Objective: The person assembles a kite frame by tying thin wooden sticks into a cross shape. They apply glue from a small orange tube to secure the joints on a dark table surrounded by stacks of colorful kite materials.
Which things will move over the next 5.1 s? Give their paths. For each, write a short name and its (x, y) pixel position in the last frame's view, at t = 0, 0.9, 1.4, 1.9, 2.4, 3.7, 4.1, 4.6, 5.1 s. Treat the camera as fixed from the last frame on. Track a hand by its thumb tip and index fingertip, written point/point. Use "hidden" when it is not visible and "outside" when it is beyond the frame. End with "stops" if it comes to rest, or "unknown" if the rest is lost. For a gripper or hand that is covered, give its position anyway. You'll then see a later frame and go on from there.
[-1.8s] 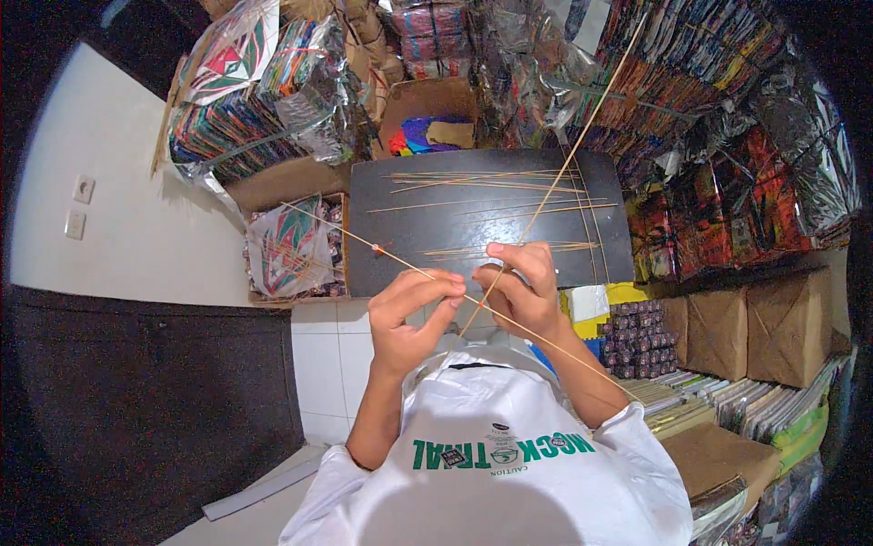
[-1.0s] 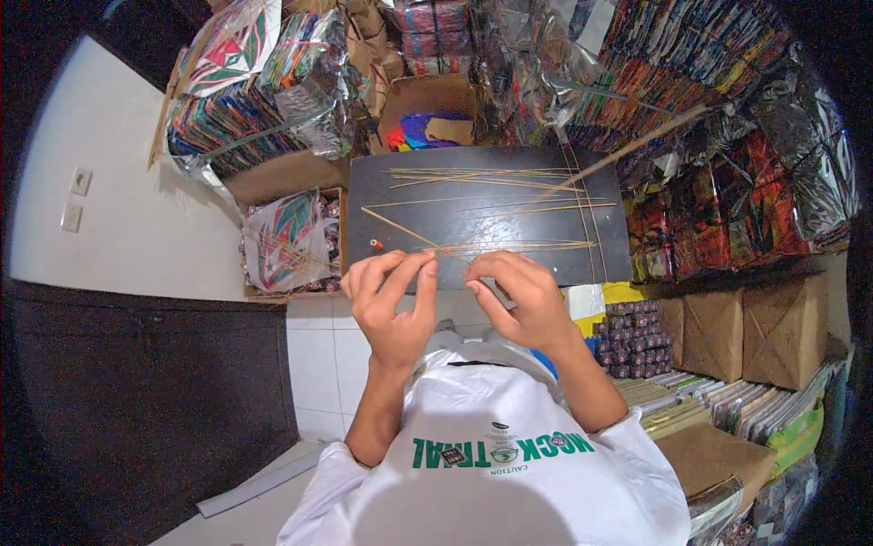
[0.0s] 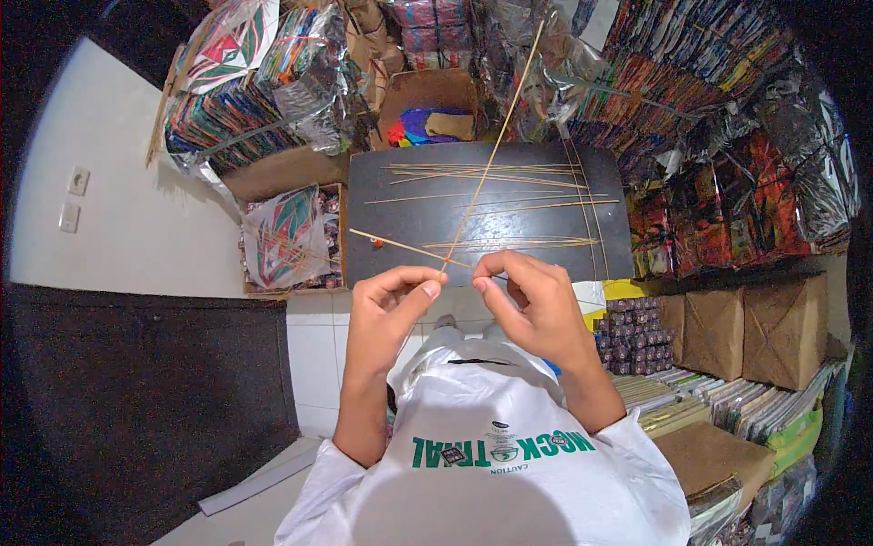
cross of thin wooden sticks: (447, 259) (440, 272) (446, 271) (454, 261) (491, 260) (534, 297) (533, 295) (525, 292) (492, 266)
left hand: (436, 287)/(440, 277) (426, 314)/(434, 297) (420, 321)/(440, 296) (427, 318)/(449, 296) (453, 308)/(467, 297) (495, 334)/(502, 327) (491, 332)/(503, 325) (485, 329)/(499, 322) (460, 307)/(472, 299)
right hand: (482, 287)/(484, 277) (476, 300)/(480, 290) (479, 304)/(480, 291) (487, 294)/(489, 281) (485, 268)/(484, 259) (487, 275)/(490, 263) (485, 274)/(488, 266) (481, 274)/(481, 263) (535, 275)/(532, 269)

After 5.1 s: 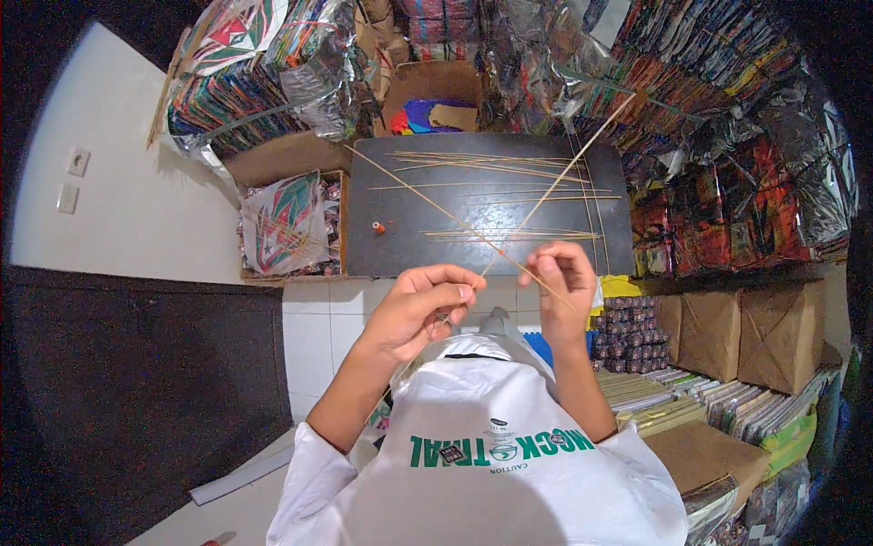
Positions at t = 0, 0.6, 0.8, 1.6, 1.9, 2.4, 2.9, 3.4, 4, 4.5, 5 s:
cross of thin wooden sticks: (499, 251) (492, 239) (499, 242) (487, 240) (466, 238) (455, 238) (415, 206) (316, 182) (293, 197) (316, 197) (320, 224)
left hand: (467, 291)/(479, 284) (463, 279)/(473, 271) (468, 284)/(480, 275) (457, 279)/(467, 271) (440, 279)/(444, 262) (450, 269)/(459, 233) (401, 230)/(419, 206) (314, 189)/(320, 181) (291, 202)/(294, 192) (288, 208)/(283, 194) (485, 289)/(493, 268)
right hand: (543, 262)/(539, 255) (528, 275)/(527, 271) (512, 272)/(510, 270) (510, 272)/(508, 271) (511, 276)/(511, 276) (498, 277)/(502, 277) (535, 267)/(532, 263) (542, 264)/(543, 257) (528, 270)/(529, 268) (524, 295)/(521, 292) (507, 304)/(501, 296)

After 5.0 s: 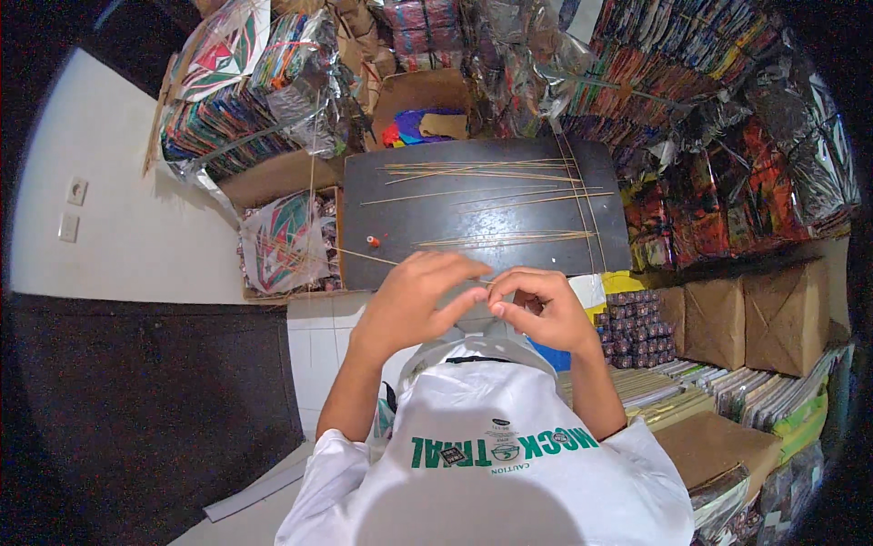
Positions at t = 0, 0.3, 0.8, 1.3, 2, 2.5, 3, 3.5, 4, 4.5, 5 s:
cross of thin wooden sticks: (311, 243) (298, 269) (303, 277) (309, 283) (300, 249) (307, 292) (320, 304) (324, 306) (330, 310) (325, 311) (354, 313)
left hand: (475, 296)/(481, 275) (464, 281)/(468, 270) (460, 287)/(465, 278) (457, 287)/(462, 278) (497, 299)/(494, 275) (485, 296)/(488, 287) (474, 298)/(482, 290) (471, 307)/(481, 295) (467, 306)/(479, 293) (467, 303)/(480, 291) (474, 304)/(483, 293)
right hand: (497, 309)/(491, 302) (517, 294)/(512, 285) (517, 285)/(514, 275) (518, 286)/(516, 277) (503, 288)/(503, 282) (507, 286)/(507, 281) (505, 293)/(504, 284) (500, 302)/(500, 292) (501, 301)/(502, 292) stops

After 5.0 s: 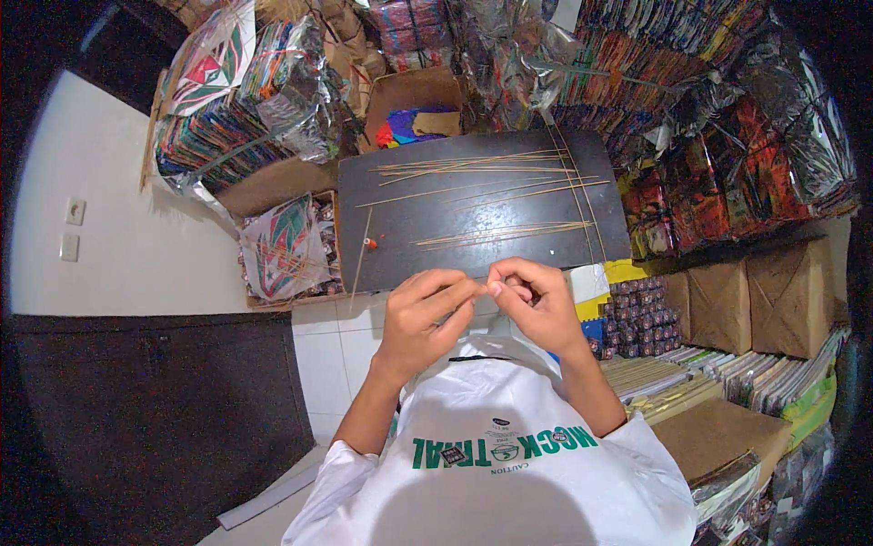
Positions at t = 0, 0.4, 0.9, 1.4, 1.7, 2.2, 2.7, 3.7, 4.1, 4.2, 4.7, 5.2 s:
cross of thin wooden sticks: (348, 317) (312, 318) (312, 326) (346, 327) (310, 334) (338, 331) (339, 333) (333, 302) (359, 302) (334, 302) (337, 329) (339, 338)
left hand: (467, 302)/(476, 289) (461, 300)/(472, 287) (461, 294)/(468, 281) (468, 300)/(473, 289) (460, 294)/(468, 281) (458, 292)/(466, 276) (462, 293)/(467, 278) (453, 297)/(453, 287) (450, 291)/(449, 286) (448, 291)/(446, 285) (451, 289)/(450, 276) (445, 290)/(445, 277)
right hand: (491, 291)/(490, 283) (490, 289)/(493, 280) (482, 294)/(483, 289) (487, 287)/(487, 283) (483, 295)/(482, 288) (480, 286)/(478, 285) (477, 283)/(475, 278) (468, 298)/(469, 282) (464, 302)/(465, 294) (466, 299)/(467, 294) (459, 294)/(458, 294) (463, 292)/(459, 295)

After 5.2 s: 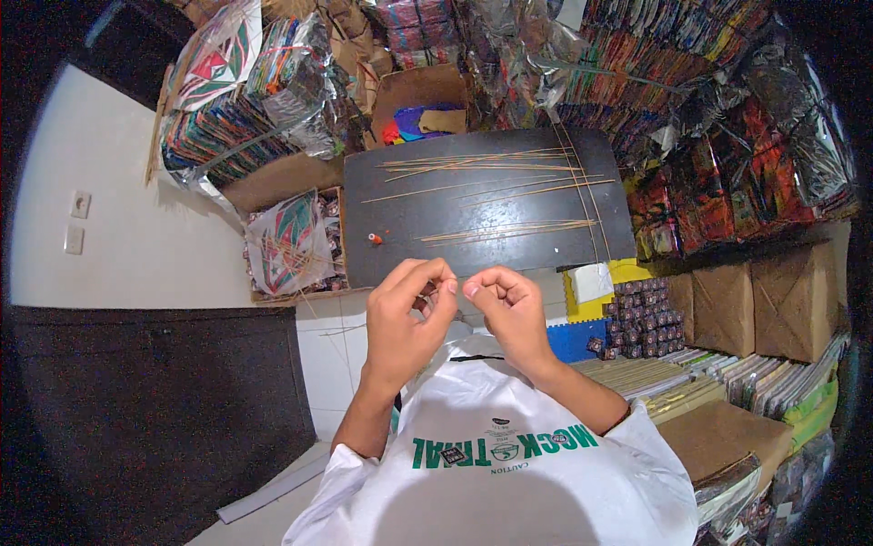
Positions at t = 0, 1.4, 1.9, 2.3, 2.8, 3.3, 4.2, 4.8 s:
cross of thin wooden sticks: (342, 330) (322, 329) (325, 324) (329, 325) (327, 324) (343, 334) stops
left hand: (450, 284)/(450, 272) (466, 305)/(465, 293) (468, 306)/(475, 293) (466, 301)/(472, 289) (453, 289)/(455, 278) (451, 293)/(452, 282) (452, 298)/(450, 290) (463, 300)/(463, 292)
right hand: (467, 287)/(463, 290) (479, 292)/(475, 298) (481, 293)/(476, 300) (480, 292)/(479, 299) (479, 292)/(477, 296) (478, 291)/(477, 272) (477, 302)/(478, 301) (474, 299)/(468, 301)

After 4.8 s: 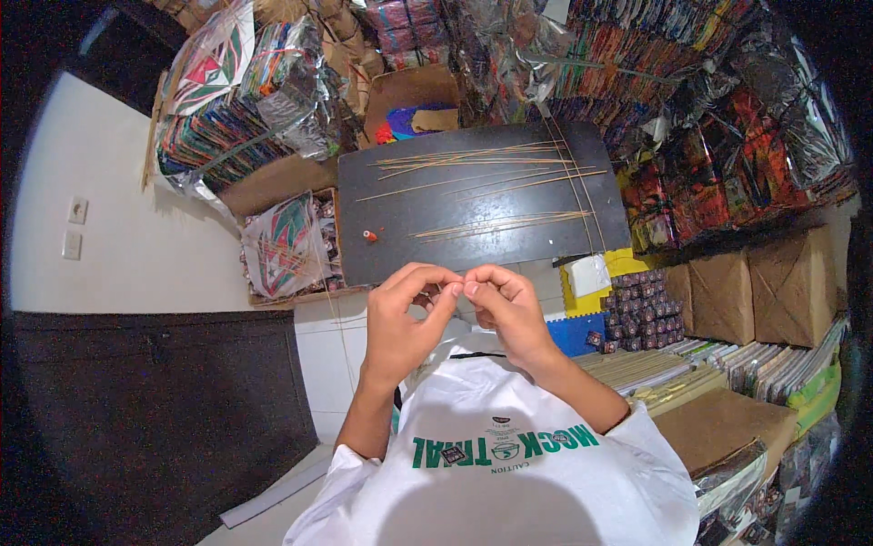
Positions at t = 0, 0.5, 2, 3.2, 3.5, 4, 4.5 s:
cross of thin wooden sticks: (338, 319) (336, 316) (340, 318) (359, 307) (342, 315) (350, 309) (358, 308)
left hand: (455, 287)/(455, 280) (460, 290)/(460, 280) (465, 295)/(467, 284) (456, 294)/(454, 298) (460, 310)/(458, 312) (450, 297)/(454, 295) (451, 297)/(452, 292)
right hand: (467, 287)/(461, 289) (474, 278)/(468, 282) (473, 289)/(469, 294) (470, 283)/(472, 277) (467, 292)/(468, 284) (472, 291)/(468, 262) (465, 300)/(467, 289)

